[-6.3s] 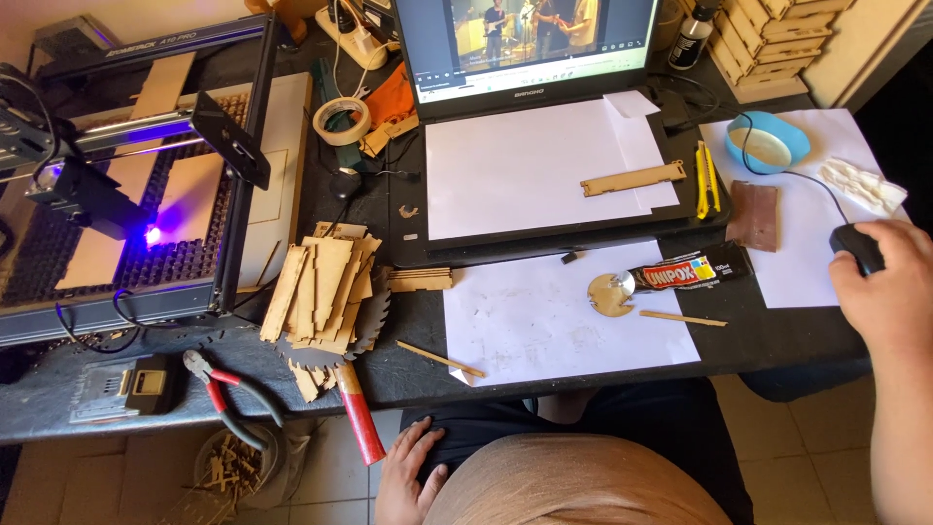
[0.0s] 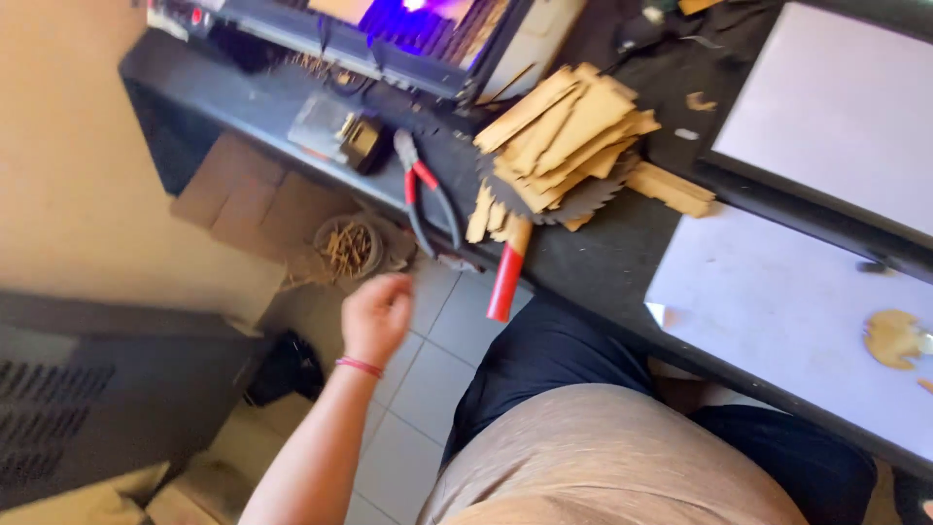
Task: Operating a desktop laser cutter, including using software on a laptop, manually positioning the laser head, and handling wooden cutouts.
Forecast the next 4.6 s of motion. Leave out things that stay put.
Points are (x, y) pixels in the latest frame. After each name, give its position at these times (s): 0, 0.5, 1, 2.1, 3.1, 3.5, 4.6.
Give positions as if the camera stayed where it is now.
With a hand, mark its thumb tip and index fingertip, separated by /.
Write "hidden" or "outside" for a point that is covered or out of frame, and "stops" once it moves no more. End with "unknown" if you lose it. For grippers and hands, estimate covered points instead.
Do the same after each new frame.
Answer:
notched wooden panel with small loop: hidden (538, 111) (559, 84) (817, 288) (833, 315) (833, 312) (810, 282)
left hand: (406, 294)/(417, 285) (518, 144)/(517, 124) (547, 105)/(526, 104) (800, 291)/(789, 300) (806, 312)/(797, 318) (808, 310)/(798, 319) (773, 272)/(794, 292)

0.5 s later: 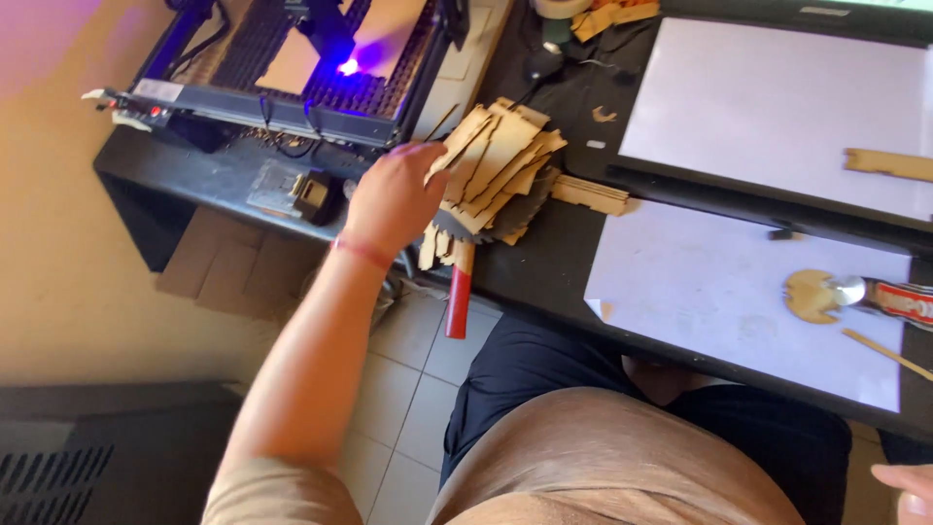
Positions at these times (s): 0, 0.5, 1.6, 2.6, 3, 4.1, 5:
notched wooden panel with small loop: (458, 141) (471, 116) (727, 255) (743, 278) (742, 275) (713, 251) (626, 369)
thin wooden offcut strip: hidden hidden hidden hidden hidden (757, 278) (544, 257)
left hand: (445, 172)/(444, 155) (463, 135)/(447, 137) (711, 261)/(707, 271) (718, 278)/(715, 285) (720, 276)/(716, 286) (679, 248)/(703, 263) (592, 357)/(612, 366)

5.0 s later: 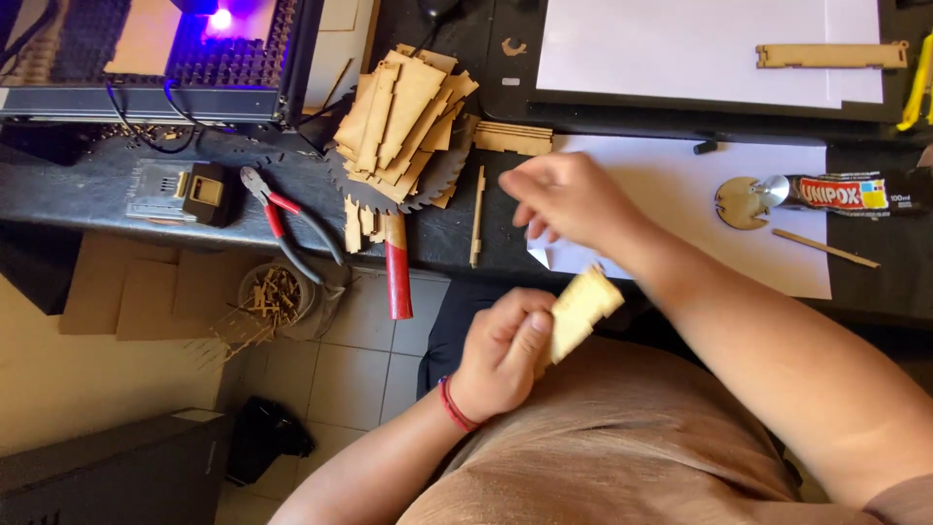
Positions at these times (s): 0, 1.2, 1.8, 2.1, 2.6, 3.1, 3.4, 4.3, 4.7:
notched wooden panel with small loop: (577, 316) (655, 201) (660, 192) (684, 187) (668, 192) (661, 193) (668, 201) (685, 187) (642, 216)
thin wooden offcut strip: (477, 216) (477, 216) (477, 216) (477, 216) (477, 216) (477, 216) (477, 216) (480, 197) (529, 206)
left hand: (541, 312)/(564, 316) (644, 181)/(642, 189) (654, 174)/(657, 186) (675, 183)/(691, 186) (643, 198)/(645, 188) (654, 195)/(646, 200) (662, 191)/(656, 201) (493, 225)/(468, 230) (521, 226)/(506, 226)
right hand: (510, 177)/(514, 181) (647, 200)/(657, 221) (654, 201)/(649, 230) (669, 193)/(655, 224) (659, 197)/(655, 227) (654, 205)/(649, 229) (653, 200)/(639, 228) (677, 203)/(668, 217) (642, 219)/(646, 202)

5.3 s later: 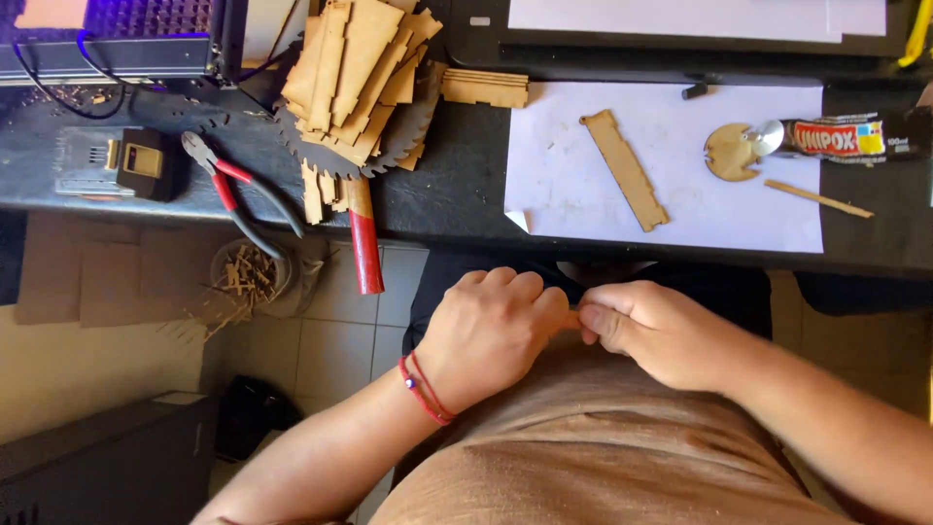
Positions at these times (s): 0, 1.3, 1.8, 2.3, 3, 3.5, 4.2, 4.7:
left hand: (555, 312)/(540, 319) (405, 362)/(411, 332) (228, 334)/(255, 334) (412, 357)/(423, 371) (548, 316)/(545, 312) (566, 139)/(579, 123) (545, 154)/(568, 133) (557, 153)/(568, 145)
right hand: (578, 301)/(590, 348) (566, 334)/(558, 276) unknown

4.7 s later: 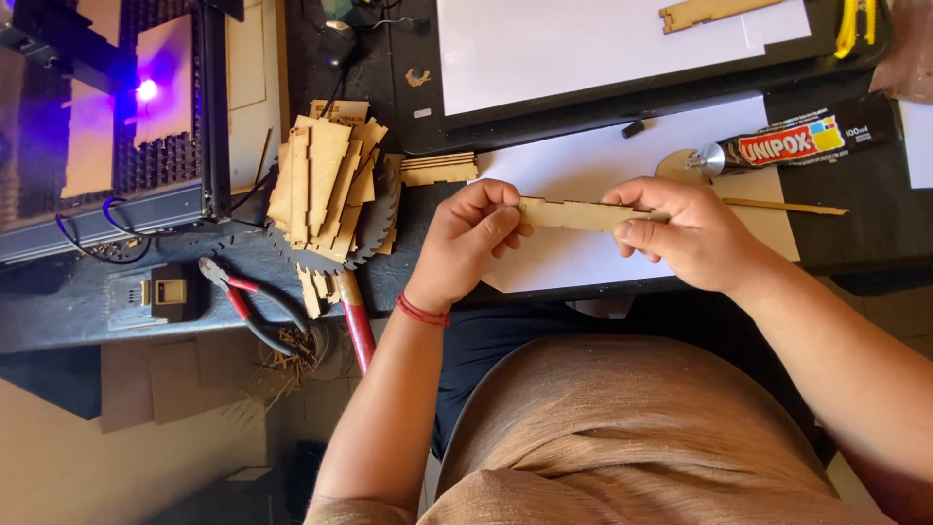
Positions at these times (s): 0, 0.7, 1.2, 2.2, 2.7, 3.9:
notched wooden panel with small loop: (586, 217) (569, 223) (560, 229) (613, 219) (624, 196) (518, 334)
left hand: (513, 217)/(522, 208) (502, 218)/(517, 207) (504, 226)/(519, 210) (461, 252)/(472, 255) (194, 265)/(210, 265) (513, 341)/(521, 327)
right hand: (620, 229)/(601, 211) (606, 226)/(586, 208) (606, 231)/(581, 216) (644, 226)/(630, 202) (659, 205)/(645, 193) (689, 263)/(672, 246)

